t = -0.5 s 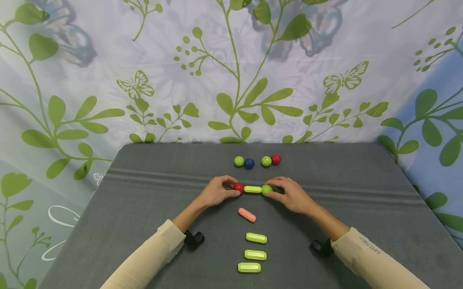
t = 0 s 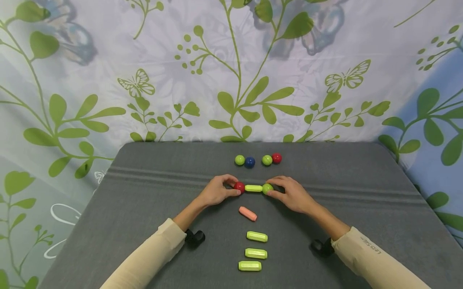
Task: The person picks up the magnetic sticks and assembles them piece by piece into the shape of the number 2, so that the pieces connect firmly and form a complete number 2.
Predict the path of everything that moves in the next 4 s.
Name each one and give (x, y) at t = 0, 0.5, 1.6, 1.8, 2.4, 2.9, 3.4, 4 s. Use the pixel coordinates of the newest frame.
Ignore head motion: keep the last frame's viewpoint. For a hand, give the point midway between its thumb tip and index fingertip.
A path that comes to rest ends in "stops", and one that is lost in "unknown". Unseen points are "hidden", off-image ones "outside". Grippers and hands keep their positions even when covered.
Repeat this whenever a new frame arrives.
orange magnetic stick: (248, 214) (248, 214) (247, 213) (247, 214) (250, 219) (254, 218) (262, 212) (271, 203)
right hand: (270, 188) (271, 187) (249, 216) (247, 218) (249, 220) (252, 221) (262, 213) (271, 203)

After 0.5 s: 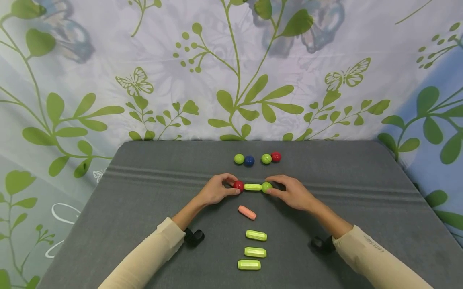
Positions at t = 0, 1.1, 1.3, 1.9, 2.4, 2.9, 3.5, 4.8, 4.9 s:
orange magnetic stick: (247, 212) (247, 212) (246, 213) (249, 218) (253, 217) (261, 211) (271, 202) stops
right hand: (270, 186) (248, 215) (247, 217) (248, 220) (251, 220) (261, 212) (271, 202) stops

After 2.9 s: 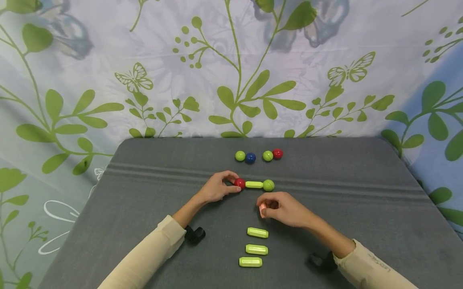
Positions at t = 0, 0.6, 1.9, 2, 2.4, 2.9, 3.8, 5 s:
orange magnetic stick: (263, 209) (272, 200) stops
right hand: (262, 210) (272, 200) (272, 198) (272, 198) (274, 196) (286, 160) (282, 152) (284, 155)

